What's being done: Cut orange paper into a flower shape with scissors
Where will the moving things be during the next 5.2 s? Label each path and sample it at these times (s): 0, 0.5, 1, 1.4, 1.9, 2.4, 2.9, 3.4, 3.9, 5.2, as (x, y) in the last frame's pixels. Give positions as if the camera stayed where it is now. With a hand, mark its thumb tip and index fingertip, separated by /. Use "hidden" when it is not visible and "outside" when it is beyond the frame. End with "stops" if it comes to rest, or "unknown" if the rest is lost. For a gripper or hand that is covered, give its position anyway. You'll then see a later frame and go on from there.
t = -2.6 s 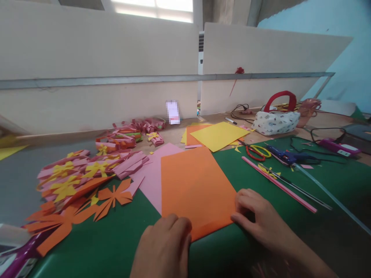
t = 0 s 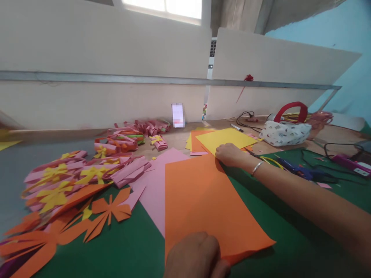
yellow paper sheet: (226, 140) (224, 122) (223, 145) stops
right hand: (216, 157)/(215, 152) (235, 108)/(237, 104) (223, 184)/(224, 185) (254, 242)/(257, 255) (251, 238)/(261, 248) (262, 235)/(264, 242) (286, 272)/(261, 250) outside/(244, 259) outside/(244, 256) (255, 276)/(237, 260)

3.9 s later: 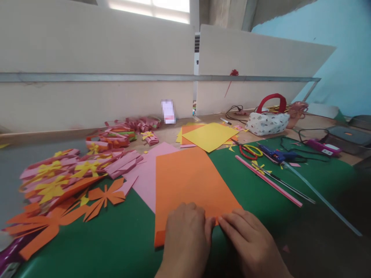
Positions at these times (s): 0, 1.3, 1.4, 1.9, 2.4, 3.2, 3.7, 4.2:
orange paper sheet: (191, 185) (191, 184) (191, 185) (187, 187) (188, 188) (203, 180) stops
left hand: (206, 215)/(204, 226) (201, 213)/(202, 226) (203, 214)/(204, 226) (195, 219)/(190, 237) (188, 228)/(185, 245) (193, 221)/(193, 233) (188, 216)/(187, 231) (182, 219)/(182, 234)
right hand: (231, 234)/(220, 220) (225, 231)/(214, 224) (225, 231)/(213, 224) (226, 232)/(215, 226) (227, 235)/(215, 225) (236, 231)/(220, 217) (236, 230)/(222, 219) (235, 230)/(222, 219)

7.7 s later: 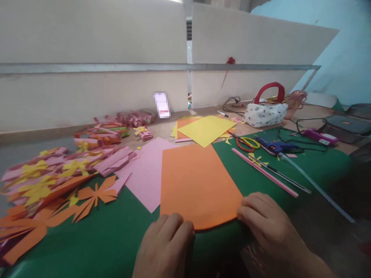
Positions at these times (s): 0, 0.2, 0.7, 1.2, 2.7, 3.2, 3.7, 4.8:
left hand: (188, 232)/(190, 239) (185, 223)/(189, 233) (192, 211)/(188, 225) (188, 210)/(190, 215) unknown
right hand: (244, 211)/(240, 220) (242, 202)/(236, 209) (232, 198)/(237, 206) (230, 195)/(231, 203) (236, 220)/(222, 210) (236, 222)/(223, 207) (242, 224)/(228, 216) (233, 201)/(232, 208)

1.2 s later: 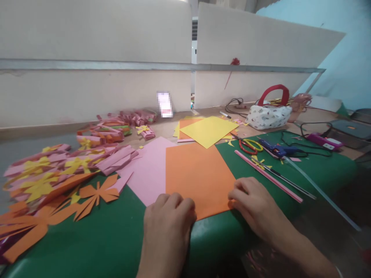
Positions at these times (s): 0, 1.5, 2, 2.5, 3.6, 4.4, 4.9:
orange paper sheet: (198, 177) (201, 181) (198, 182) (198, 188) (197, 182) (198, 185) (199, 186)
right hand: (233, 198)/(234, 206) (239, 224)/(225, 213) (240, 226)/(226, 211) (246, 228)/(231, 219) (236, 204)/(235, 212) (255, 218)/(244, 206) (258, 216)/(244, 205)

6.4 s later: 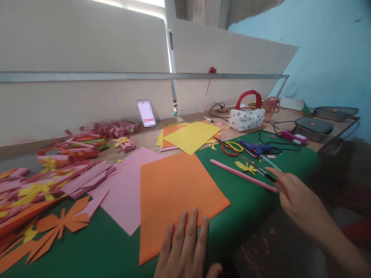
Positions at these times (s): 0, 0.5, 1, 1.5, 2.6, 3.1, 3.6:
black-handled knife: (277, 181) (248, 198) (242, 203) (241, 203) (236, 212) (234, 214) (226, 219)
left hand: (213, 258)/(206, 220) (214, 259)/(206, 221) (217, 263)/(206, 220) (220, 266)/(211, 221) (218, 259)/(213, 219) unknown
right hand: (279, 181)/(270, 169) (258, 203)/(243, 200) (256, 206)/(238, 201) (254, 204)/(237, 202) (246, 214)/(232, 213) (248, 215)/(230, 215) (238, 221)/(222, 217)

